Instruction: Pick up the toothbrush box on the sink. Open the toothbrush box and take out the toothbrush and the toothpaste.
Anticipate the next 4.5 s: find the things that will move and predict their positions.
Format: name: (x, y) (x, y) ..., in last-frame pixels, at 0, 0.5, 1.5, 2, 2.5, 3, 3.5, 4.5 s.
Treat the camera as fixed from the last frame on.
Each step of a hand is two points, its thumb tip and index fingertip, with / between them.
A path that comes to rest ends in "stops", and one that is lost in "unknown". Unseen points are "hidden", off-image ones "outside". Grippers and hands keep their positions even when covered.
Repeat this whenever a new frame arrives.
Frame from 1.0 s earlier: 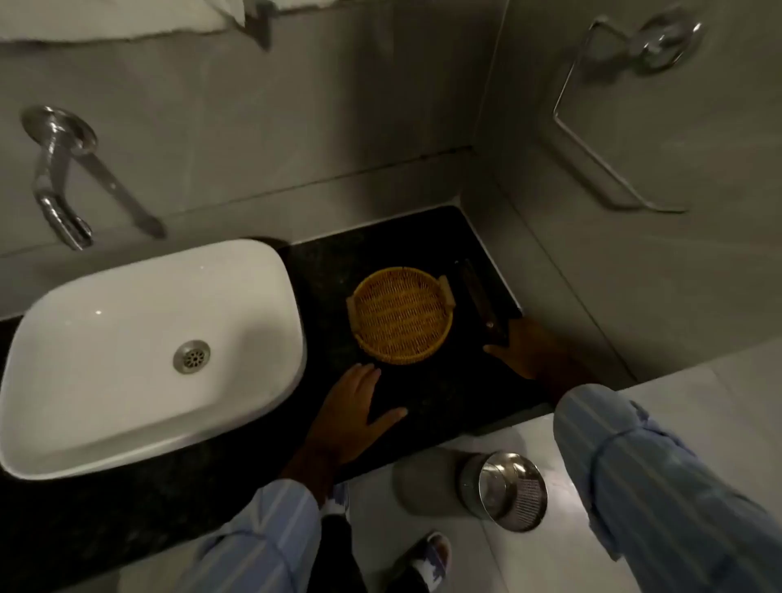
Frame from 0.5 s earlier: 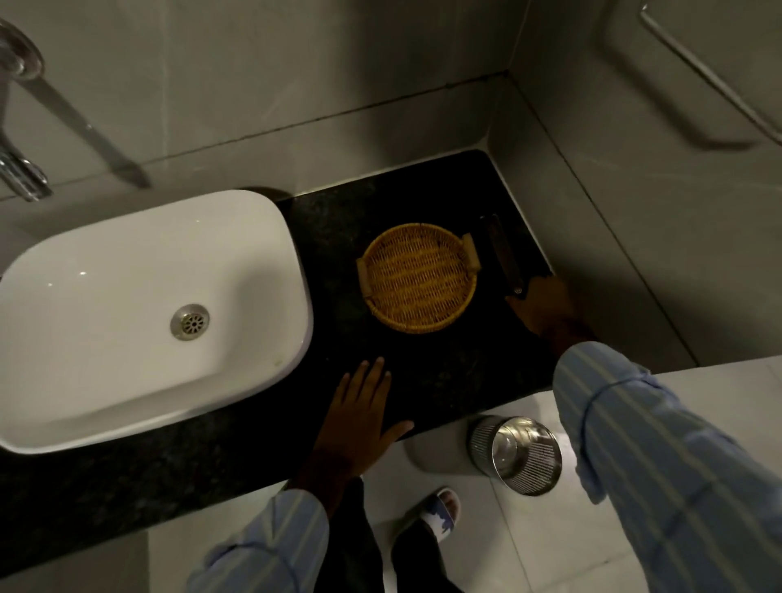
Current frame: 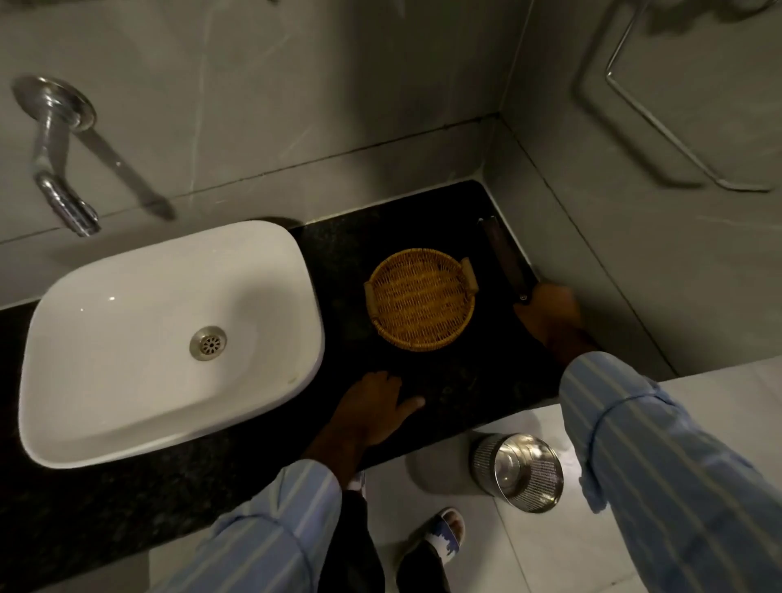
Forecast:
long dark brown toothbrush box: (506, 258) (498, 206) (542, 172) (532, 160) (571, 142) (585, 105) outside outside
left hand: (420, 396)/(399, 386) (424, 174)/(421, 181) (467, 91)/(496, 88) (499, 73)/(482, 77) (509, 94)/(501, 87) (459, 152)/(453, 125) (486, 127)/(509, 109) (453, 170)/(459, 190)
right hand: (521, 304)/(528, 310) (537, 266)/(551, 250) (599, 242)/(609, 202) (579, 233)/(593, 195) (565, 124)/(522, 140) (560, 101)/(540, 107) outside outside

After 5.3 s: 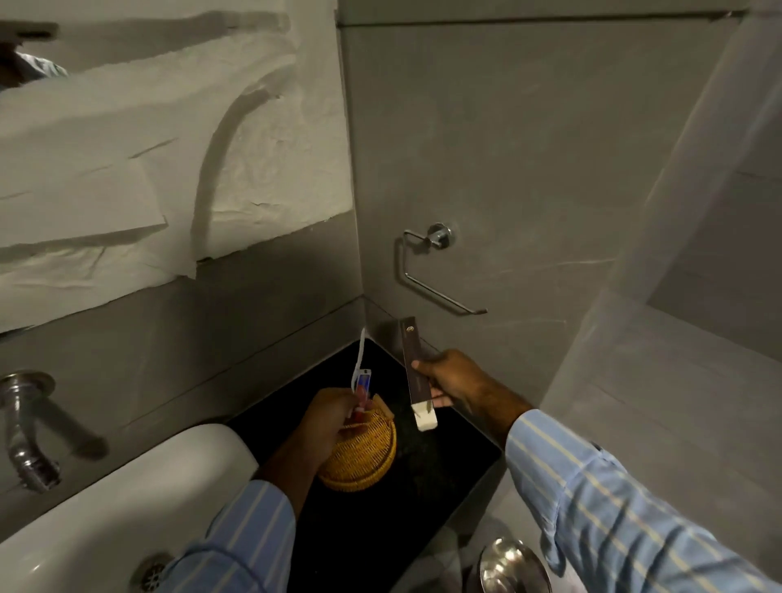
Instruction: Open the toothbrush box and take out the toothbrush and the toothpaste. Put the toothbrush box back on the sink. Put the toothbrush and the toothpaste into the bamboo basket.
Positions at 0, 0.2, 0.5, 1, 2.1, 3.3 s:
long dark brown toothbrush box: (417, 367) (440, 414) (496, 484) (569, 572) hidden hidden
white toothbrush: (357, 369) (381, 404) (435, 462) (499, 522) (510, 516) (347, 416)
small red and blue toothpaste tube: (363, 388) (388, 423) (442, 483) (501, 548) (504, 534) (323, 419)
left hand: (363, 399)/(371, 402) (392, 432)/(397, 435) (443, 487)/(444, 493) (504, 548)/(502, 558) (502, 528)/(497, 535) (319, 406)/(317, 416)
right hand: (418, 368)/(419, 381) (444, 414)/(446, 425) (497, 477)/(503, 489) (568, 558)/(570, 572) (531, 514)/(524, 492) (346, 407)/(349, 414)

